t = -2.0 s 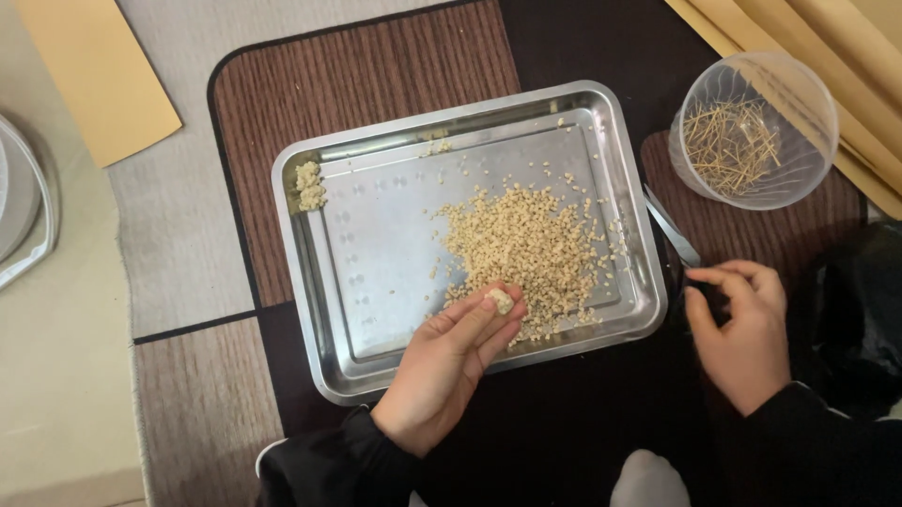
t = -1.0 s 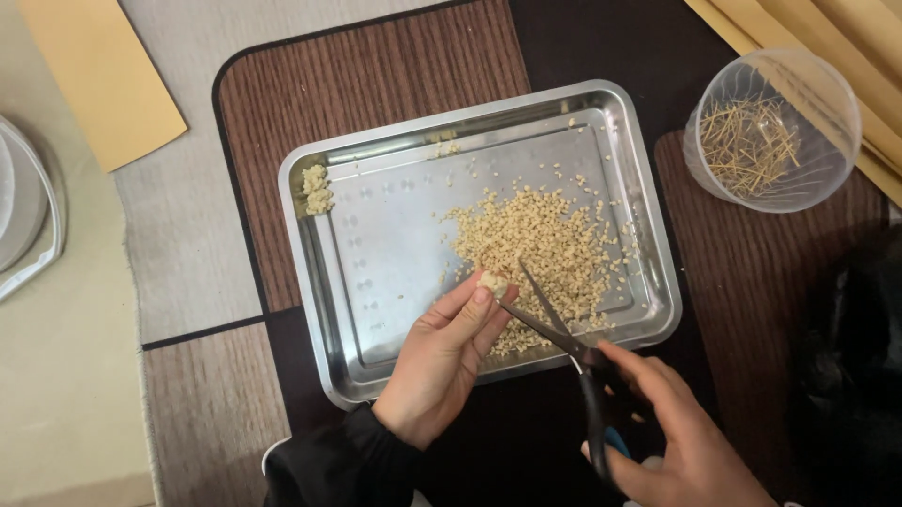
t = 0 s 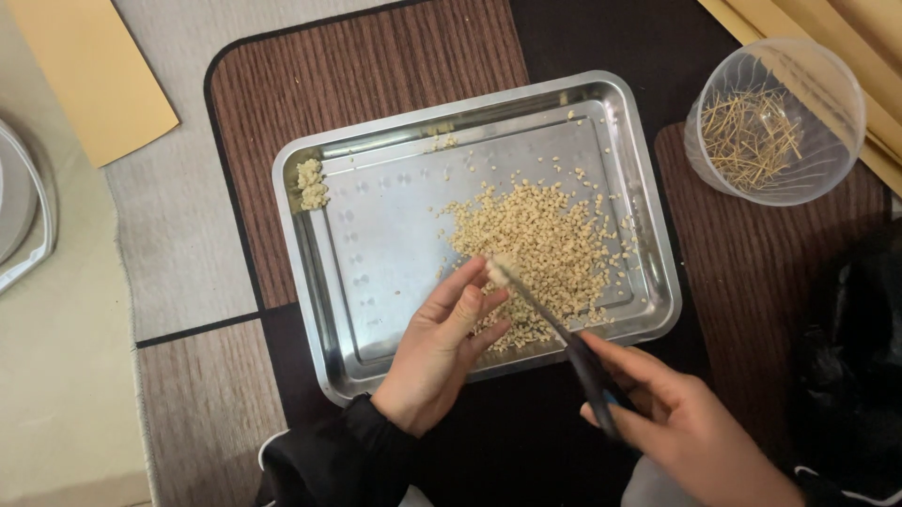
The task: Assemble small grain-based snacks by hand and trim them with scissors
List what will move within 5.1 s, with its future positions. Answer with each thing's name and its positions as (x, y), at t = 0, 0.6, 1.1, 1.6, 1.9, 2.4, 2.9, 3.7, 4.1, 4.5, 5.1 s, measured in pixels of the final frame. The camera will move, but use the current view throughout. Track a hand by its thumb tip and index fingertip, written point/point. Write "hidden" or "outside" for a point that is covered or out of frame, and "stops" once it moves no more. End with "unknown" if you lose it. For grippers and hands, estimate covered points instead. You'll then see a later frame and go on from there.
black and blue scissors: (569, 339) (552, 359) (550, 366) (724, 301) (709, 271) stops
small sticky grain piece: (496, 272) (492, 281) (489, 288) (437, 278) (430, 285) (392, 296) (360, 287) (355, 304) (346, 279) (333, 240) (331, 224)
small sticky grain piece: hidden hidden hidden (449, 261) (443, 263) (392, 277) (318, 224) (311, 213) stops
left hand: (475, 292)/(485, 265) (473, 274)/(511, 262) (469, 277)/(494, 263) (425, 265)/(456, 241) (415, 272)/(453, 246) (373, 280)/(401, 259) (332, 274)/(360, 255) (357, 303)/(354, 285) (340, 282)/(331, 261) (323, 243)/(307, 222) (309, 246)/(306, 236)
right hand: (593, 418)/(583, 336) (586, 419)/(559, 367) (588, 421)/(559, 369) (718, 360)/(741, 309) (667, 311)/(671, 279) (391, 282)/(380, 263) (313, 228)/(314, 223) (312, 214)/(316, 213) (317, 219)/(317, 206) (337, 255)/(320, 231) (326, 230)/(328, 219)

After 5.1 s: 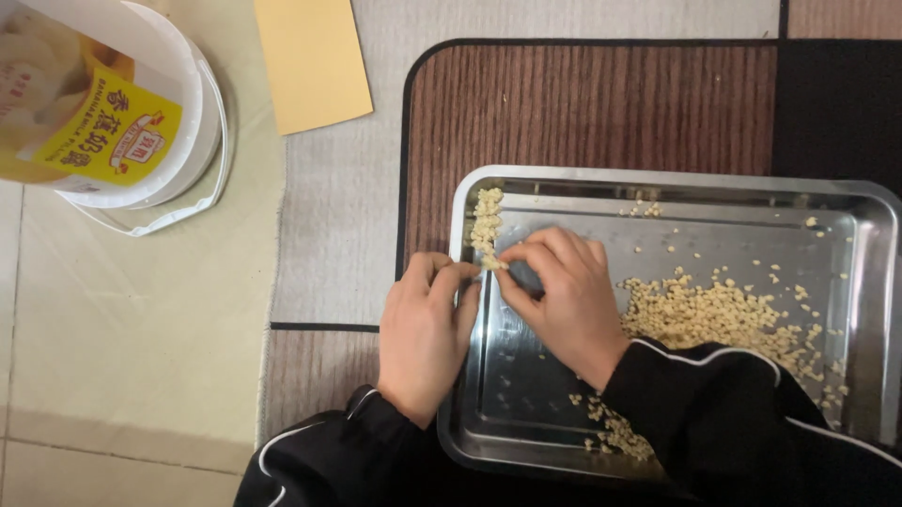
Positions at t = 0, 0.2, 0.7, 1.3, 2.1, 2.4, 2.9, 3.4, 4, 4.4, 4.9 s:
larger sticky grain clump: hidden hidden hidden hidden hidden hidden hidden (768, 405) (804, 477) outside outside
left hand: (472, 285)/(474, 275) (468, 266)/(476, 256) (468, 273)/(473, 263) (473, 263)/(480, 252) (674, 410)/(677, 368) (700, 445)/(708, 395) (696, 466)/(716, 420) (692, 478)/(717, 435) (768, 488)/(767, 442) outside/(824, 485) outside/(832, 479)
right hand: (496, 274)/(502, 263) (495, 277)/(503, 267) (490, 267)/(502, 258) (540, 372)/(538, 368) (791, 434)/(790, 389) (722, 453)/(762, 352) (747, 418)/(760, 372) (754, 420)/(764, 388) (800, 500)/(811, 467) outside/(797, 477) outside/(816, 488)

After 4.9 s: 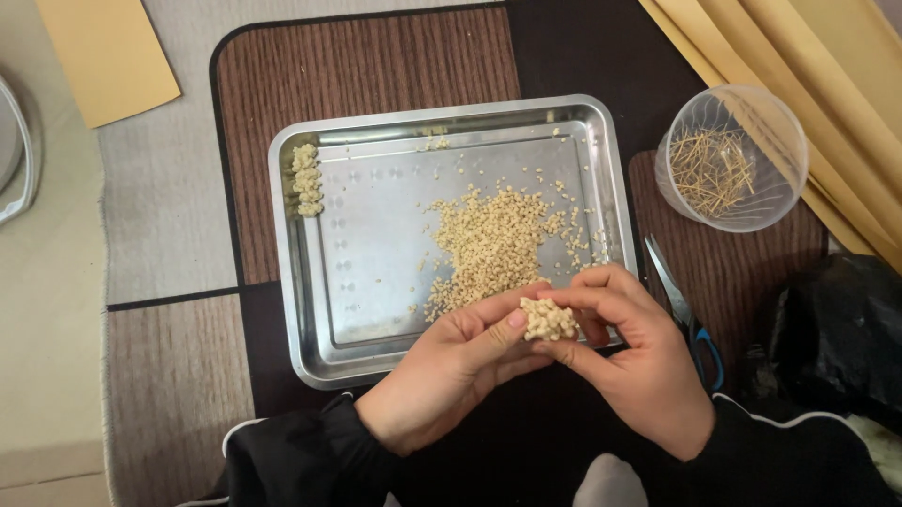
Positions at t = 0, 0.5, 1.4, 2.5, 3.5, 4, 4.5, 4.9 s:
left hand: (521, 316)/(555, 290) (522, 317)/(549, 292) (532, 324)/(539, 295) (531, 323)/(552, 292) (518, 309)/(553, 293) (529, 327)/(554, 290) (536, 330)/(552, 294) (531, 320)/(558, 287)
right hand: (544, 341)/(543, 297) (545, 361)/(548, 288) (548, 344)/(543, 308) (538, 372)/(546, 280) (547, 373)/(553, 280) (552, 369)/(566, 285) (550, 361)/(558, 289) (563, 335)/(556, 286)

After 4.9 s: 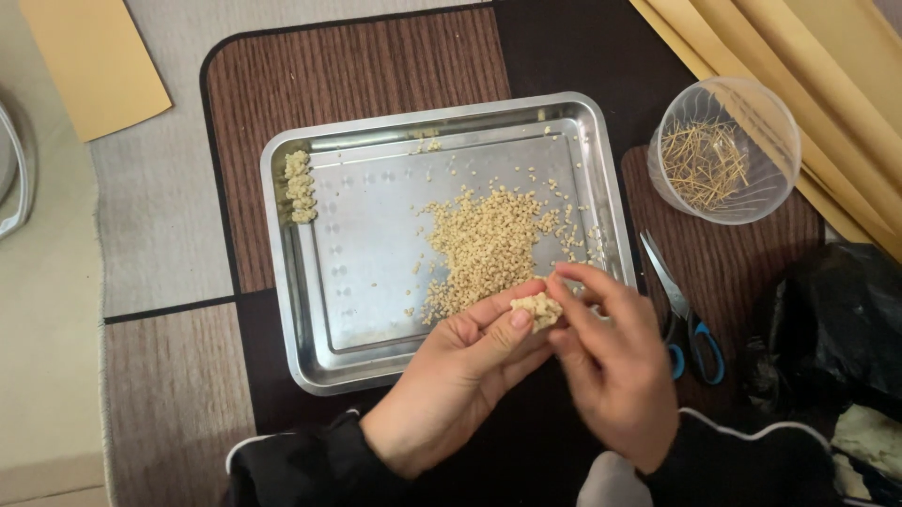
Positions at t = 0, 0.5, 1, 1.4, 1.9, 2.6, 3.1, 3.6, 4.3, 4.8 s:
black and blue scissors: (678, 301) (678, 301) (678, 301) (678, 301) (678, 301) (678, 301) (678, 301) (679, 306) (641, 374) (546, 360)
larger sticky grain clump: (537, 310) (532, 314) (534, 320) (541, 320) (551, 351) (553, 342) (561, 329) (491, 296) (486, 280) (482, 281)
left hand: (524, 320)/(550, 286) (516, 316)/(537, 287) (508, 310)/(549, 293) (523, 328)/(551, 298) (532, 354)/(547, 291) (521, 333)/(525, 279) (530, 340)/(531, 289) (481, 302)/(499, 288) (466, 283)/(482, 266) (464, 289)/(470, 273)
right hand: (556, 334)/(549, 285) (551, 325)/(543, 279) (547, 366)/(535, 303) (559, 367)/(553, 285) (528, 379)/(528, 318) (533, 357)/(527, 321) (539, 344)/(538, 304) (652, 352)/(675, 323) (635, 413)/(660, 354) (561, 437)/(556, 352)

